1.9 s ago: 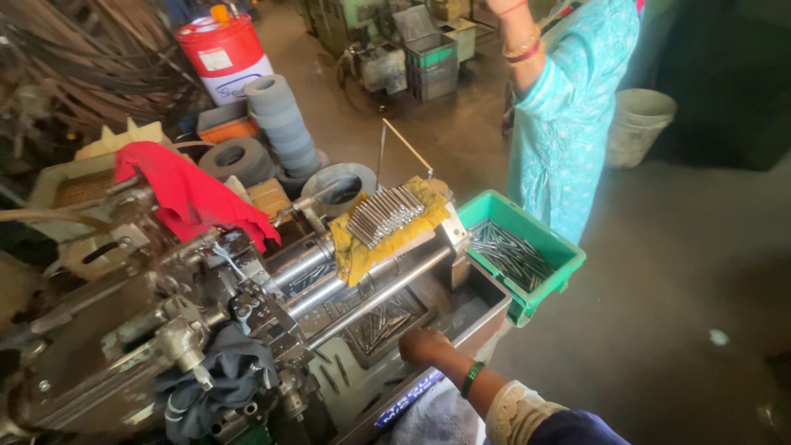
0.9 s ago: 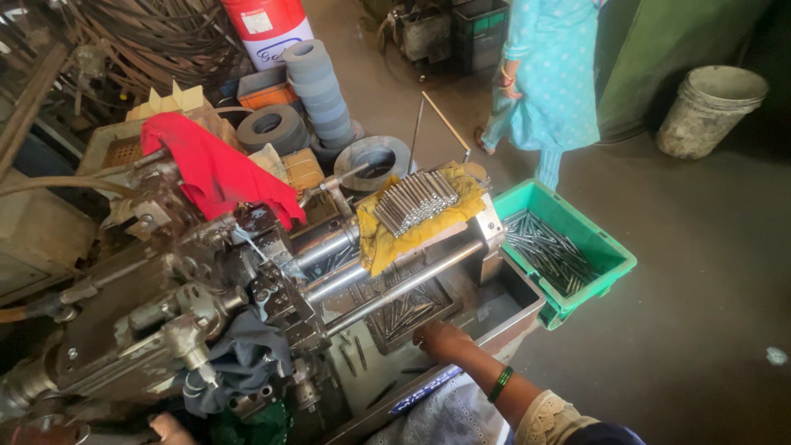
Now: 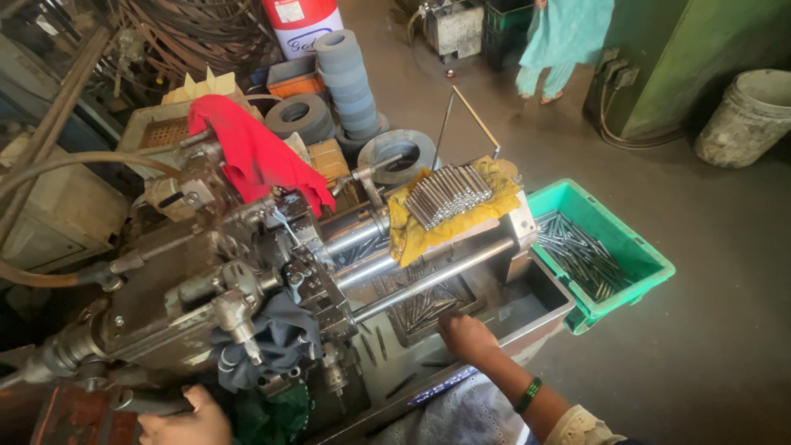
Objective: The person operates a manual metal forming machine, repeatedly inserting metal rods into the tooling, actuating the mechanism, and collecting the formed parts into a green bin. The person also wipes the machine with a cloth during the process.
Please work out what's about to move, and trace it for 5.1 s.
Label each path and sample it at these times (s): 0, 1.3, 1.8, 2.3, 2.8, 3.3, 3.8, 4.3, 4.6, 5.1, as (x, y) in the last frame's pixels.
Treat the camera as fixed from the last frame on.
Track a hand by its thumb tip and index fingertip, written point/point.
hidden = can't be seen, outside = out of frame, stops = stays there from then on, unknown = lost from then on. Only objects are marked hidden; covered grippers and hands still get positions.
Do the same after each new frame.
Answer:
short steel rod: hidden hidden hidden (314, 233) (329, 223) (325, 228) (316, 237) (301, 242) (298, 239) (326, 231)
right hand: (438, 329)/(442, 327) (305, 238)/(313, 241) (314, 228)/(318, 234) (313, 233)/(313, 229) (324, 233)/(318, 221) (317, 237)/(315, 230) (315, 236)/(317, 233) (302, 243)/(312, 245) (300, 239)/(308, 248) (338, 220)/(334, 223)

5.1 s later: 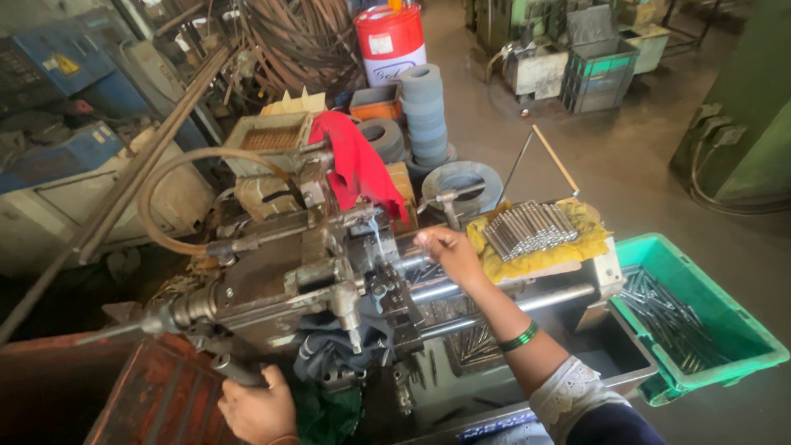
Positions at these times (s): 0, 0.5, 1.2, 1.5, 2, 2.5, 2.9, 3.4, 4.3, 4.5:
short steel rod: (409, 247) (394, 256) (383, 249) (385, 251) hidden hidden hidden hidden hidden hidden
right hand: (423, 239)/(417, 241) (414, 246)/(406, 246) (401, 252)/(383, 246) (404, 253)/(384, 246) (406, 253)/(386, 245) (411, 254)/(386, 251) (415, 256)/(391, 252) (407, 256)/(385, 248) (418, 255)/(409, 237) (474, 234)/(470, 216)

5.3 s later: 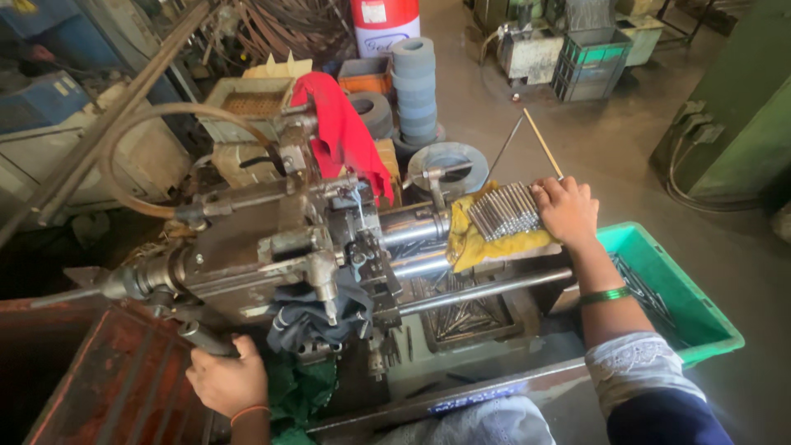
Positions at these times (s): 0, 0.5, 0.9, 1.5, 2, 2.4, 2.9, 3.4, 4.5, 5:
left hand: (237, 336)/(215, 355) (239, 337)/(214, 354) (237, 337)/(213, 352) (239, 338)/(212, 351) (237, 337)/(209, 352) (236, 339)/(209, 353) (239, 362)/(201, 373) outside outside outside
right hand: (536, 190)/(537, 187) (536, 191)/(540, 187) (538, 188)/(546, 185) (581, 196)/(585, 194) (471, 320)/(469, 311) (454, 350)/(450, 345) (453, 346)/(448, 342) (454, 347)/(450, 342) (461, 352)/(456, 349) (463, 354)/(459, 351)

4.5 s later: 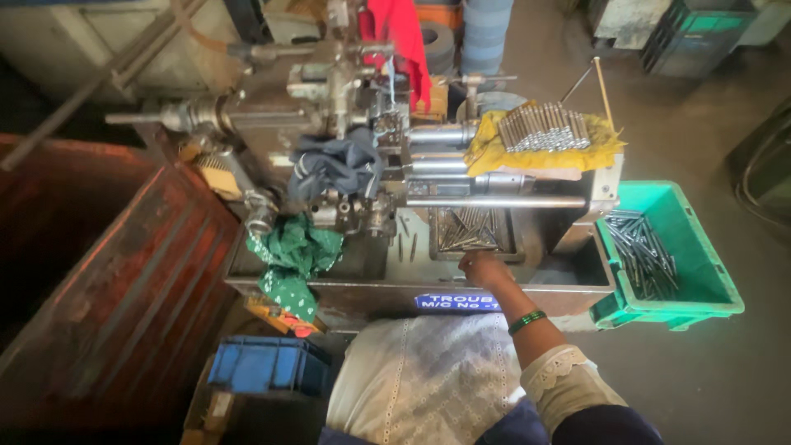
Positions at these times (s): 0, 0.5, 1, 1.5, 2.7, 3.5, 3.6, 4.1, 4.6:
left hand: (508, 359)/(495, 339) (484, 353)/(477, 336) (331, 255)/(317, 246) (339, 251)/(322, 245) (344, 251)/(326, 246) stops
right hand: (464, 268)/(460, 266) (465, 271)/(463, 269) (467, 264)/(465, 264) (461, 260)/(462, 260) (466, 252)/(466, 252) (464, 256)/(463, 257) (463, 256)/(463, 257) (471, 263)/(470, 258) (446, 178)/(451, 173)

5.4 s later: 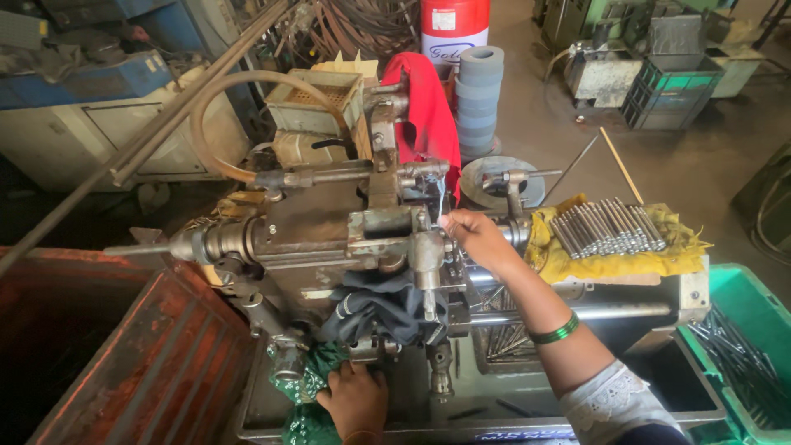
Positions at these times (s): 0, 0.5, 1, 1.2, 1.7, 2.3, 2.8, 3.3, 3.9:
short steel rod: (440, 224) (468, 217) (444, 221) (442, 224) (465, 224) (455, 224) hidden hidden hidden
right hand: (442, 221)/(448, 236) (485, 218)/(482, 231) (447, 221)/(441, 231) (451, 222)/(446, 233) (490, 210)/(479, 213) (468, 224)/(458, 215) (468, 229)/(442, 217) (472, 232)/(443, 219) (475, 231)/(445, 216)

